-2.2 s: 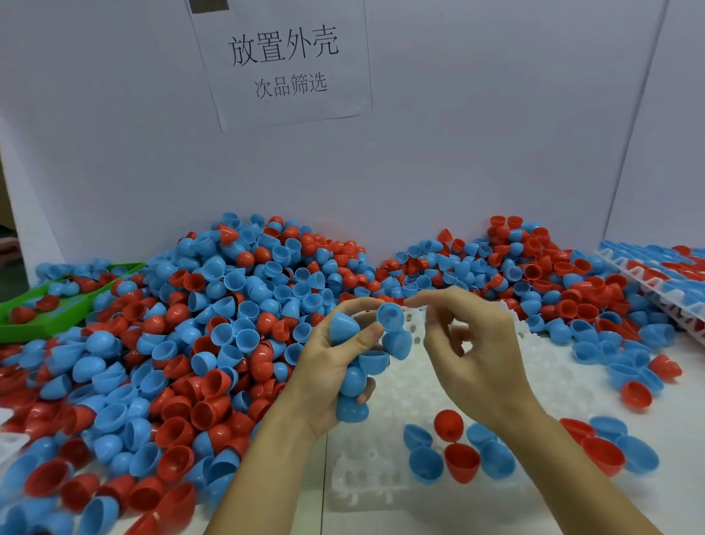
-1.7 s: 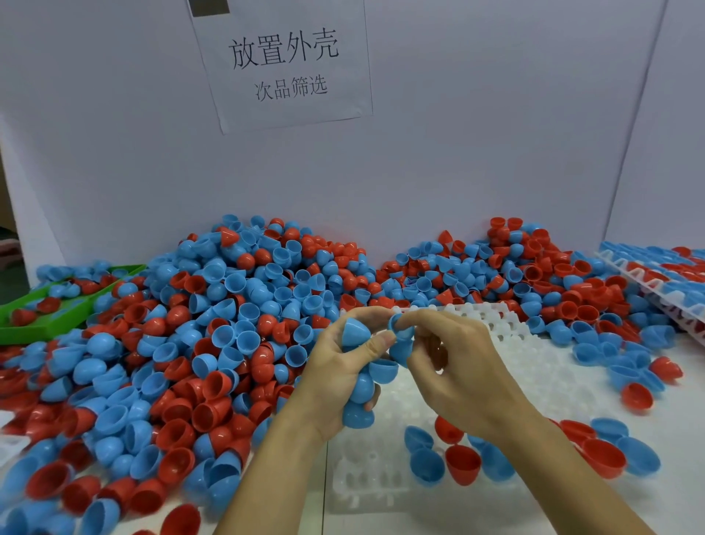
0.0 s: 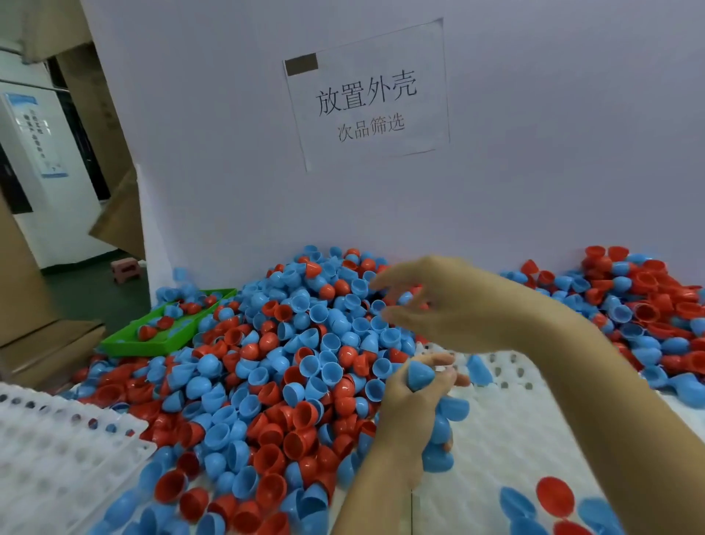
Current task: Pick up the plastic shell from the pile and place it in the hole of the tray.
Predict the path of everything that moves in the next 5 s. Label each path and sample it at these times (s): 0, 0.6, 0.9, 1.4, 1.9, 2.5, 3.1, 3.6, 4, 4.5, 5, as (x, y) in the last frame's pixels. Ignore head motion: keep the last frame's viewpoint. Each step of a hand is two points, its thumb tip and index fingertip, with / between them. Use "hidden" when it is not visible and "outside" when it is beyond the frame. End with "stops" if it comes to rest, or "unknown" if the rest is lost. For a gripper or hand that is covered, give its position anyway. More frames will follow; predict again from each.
small bunch of blue shells: (438, 417) (452, 423) (448, 417) (439, 417) (427, 417) (451, 432) (418, 409) (423, 409) (423, 408) (426, 441) (456, 450)
blue hinged plastic shell: hidden (472, 413) (470, 406) (471, 394) (491, 376) (492, 386) (489, 457) (482, 521) (484, 521) (485, 523) (477, 523)
left hand: (455, 367)/(459, 361) (467, 357)/(465, 374) (455, 350)/(458, 374) (438, 350)/(438, 369) (435, 370)/(437, 375) (486, 375)/(490, 392) (434, 351)/(434, 362) (437, 352)/(436, 361) (439, 351)/(440, 363) (465, 448)/(459, 447) (479, 484)/(470, 466)
right hand: (371, 327)/(347, 300) (477, 385)/(460, 365) (462, 414)/(454, 392) (486, 401)/(486, 393) (509, 392)/(502, 387) (494, 390)/(491, 380) (481, 445)/(466, 437) (475, 508)/(464, 483) (475, 500)/(464, 471) (473, 499)/(473, 477) (482, 520)/(474, 503)

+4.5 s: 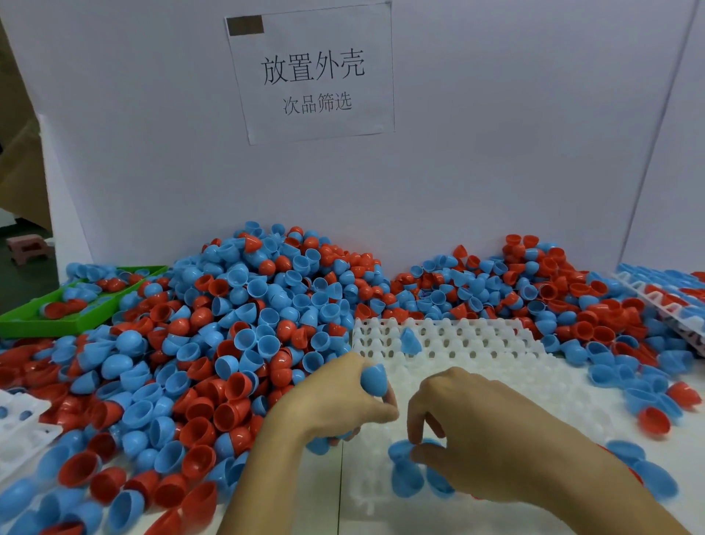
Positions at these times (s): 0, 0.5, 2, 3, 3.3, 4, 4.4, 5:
small bunch of blue shells: (358, 403) (385, 410) (388, 407) (405, 414) (394, 396) (368, 393) (352, 389) (328, 407)
blue hinged plastic shell: hidden hidden hidden hidden hidden (377, 325) (381, 322) (381, 392)
left hand: (392, 406)/(387, 406) (403, 438)/(397, 423) (410, 429)/(403, 419) (441, 446)/(433, 440) (433, 412)/(428, 413) (394, 332)/(400, 334) (379, 312)/(380, 316) (342, 305)/(349, 335)
right hand: (396, 448)/(397, 430) (403, 466)/(397, 454) (404, 454)/(397, 439) (454, 445)/(445, 417) (458, 454)/(441, 422) (362, 317)/(357, 312) (386, 313)/(393, 319) (371, 382)/(363, 373)

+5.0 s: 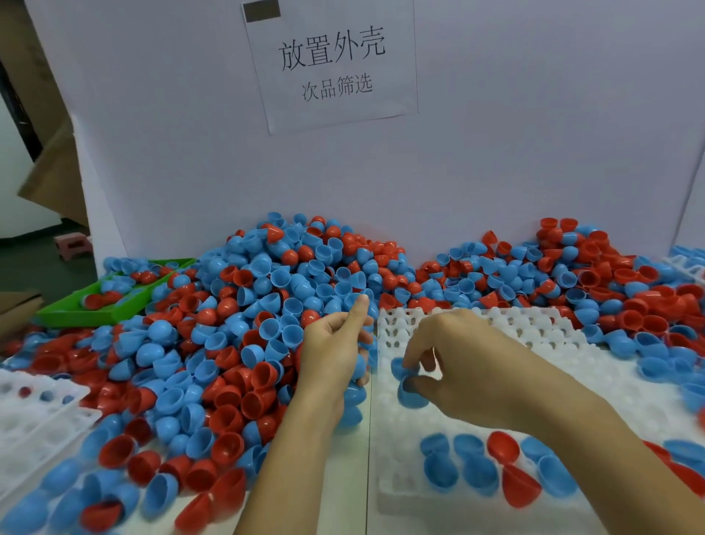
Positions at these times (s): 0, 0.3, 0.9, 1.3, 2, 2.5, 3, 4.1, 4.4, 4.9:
blue hinged plastic shell: (439, 332) (439, 332) (439, 332) (439, 332) (439, 332) (439, 332) (439, 332) (439, 332) (439, 331) (534, 346)
blue hinged plastic shell: (409, 383) (402, 449) (403, 459) stops
blue hinged plastic shell: hidden hidden hidden (388, 357) (464, 317) (475, 327) (591, 342) (641, 410) stops
left hand: (367, 293)/(375, 324) (370, 295)/(378, 327) (359, 300)/(379, 325) (354, 296)/(376, 330) (448, 330)/(457, 318) (461, 338)/(466, 328) (448, 334)/(441, 323) (410, 330)/(422, 328) (433, 325)/(432, 318) (527, 348)/(537, 345)
right hand: (398, 373)/(390, 363) (394, 426)/(394, 414) (389, 440)/(387, 413) (389, 374)/(394, 342) (469, 312)/(467, 317) (459, 335)/(485, 313) (590, 342)/(574, 327) (652, 341)/(631, 331) (655, 339)/(639, 329) (664, 334)/(646, 331)

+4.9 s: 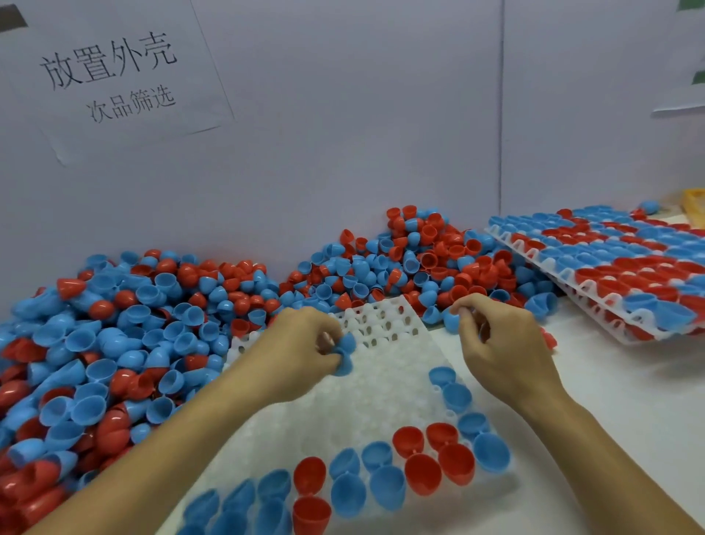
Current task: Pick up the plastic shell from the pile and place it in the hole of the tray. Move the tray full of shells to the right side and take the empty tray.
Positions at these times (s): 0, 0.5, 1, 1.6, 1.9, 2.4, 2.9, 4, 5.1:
blue hinged plastic shell: (344, 354) (433, 401) (423, 396) stops
large bunch of red and blue shells: hidden hidden hidden hidden hidden hidden hidden (88, 256) (37, 388)
left hand: (344, 355)/(350, 352) (421, 395)/(419, 380) (412, 377)/(396, 363) (203, 311)/(191, 280) (149, 300)/(116, 251) (188, 311)/(178, 256) (196, 311)/(190, 261) (100, 216)/(116, 243) unknown
right hand: (460, 310)/(447, 311) (515, 291)/(503, 291) (461, 358)/(482, 308) (420, 292)/(410, 276) (298, 243)/(294, 247) (183, 289)/(215, 252) (204, 311)/(239, 260) (210, 274)/(230, 239) unknown

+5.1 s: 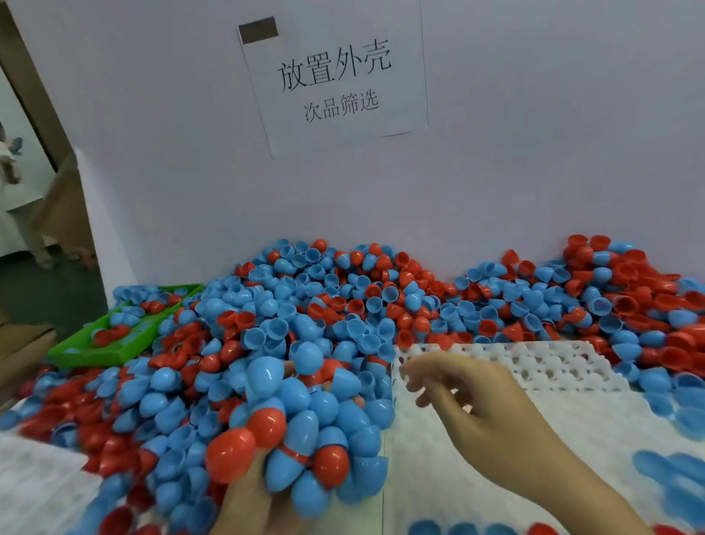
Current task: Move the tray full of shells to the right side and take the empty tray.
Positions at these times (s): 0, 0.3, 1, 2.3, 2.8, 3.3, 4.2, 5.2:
large bunch of red and blue shells: (308, 371) (312, 440) (304, 418) hidden hidden (312, 417) (284, 404) (285, 407)
blue hinged plastic shell: hidden (387, 445) (400, 417) (522, 383) (635, 491) stops

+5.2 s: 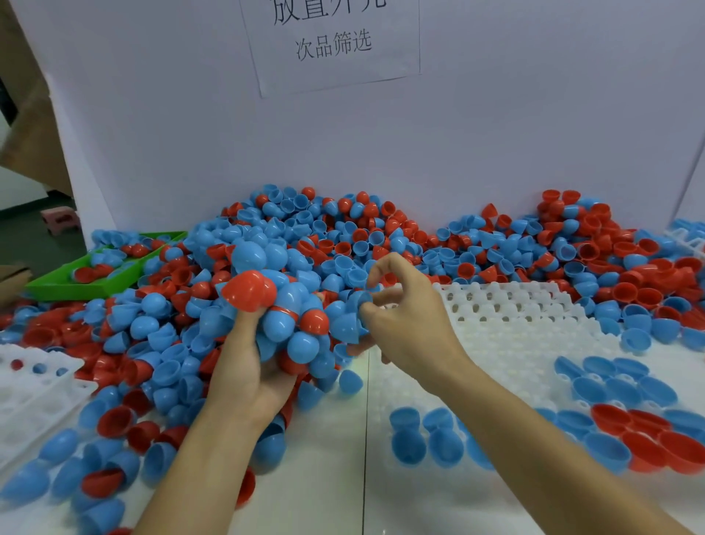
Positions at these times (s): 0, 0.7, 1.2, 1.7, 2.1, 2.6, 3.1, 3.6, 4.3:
large bunch of red and blue shells: (281, 311) (286, 316) (299, 304) (344, 306) (340, 307) (340, 316) (351, 319) (336, 314) (333, 314)
blue hinged plastic shell: (352, 315) (351, 322) (555, 301) (558, 379) (551, 381) (643, 376) stops
blue hinged plastic shell: hidden hidden hidden hidden hidden (343, 259) (361, 266) (371, 269) (348, 261)
left hand: (261, 285)/(305, 284) (280, 288)/(323, 288) (290, 282)/(329, 290) (330, 280)/(362, 287) (323, 278)/(360, 285) (355, 295)/(364, 285) (385, 317)/(376, 291) (338, 279)/(357, 281) (323, 281)/(346, 290)
right hand: (368, 307)/(364, 291) (344, 328)/(339, 308) (523, 301)/(532, 298) (552, 381)/(530, 372) (541, 355)/(523, 351) (391, 183)/(377, 186) (367, 247)/(347, 242) (381, 245)/(372, 244) (370, 247)/(357, 236)

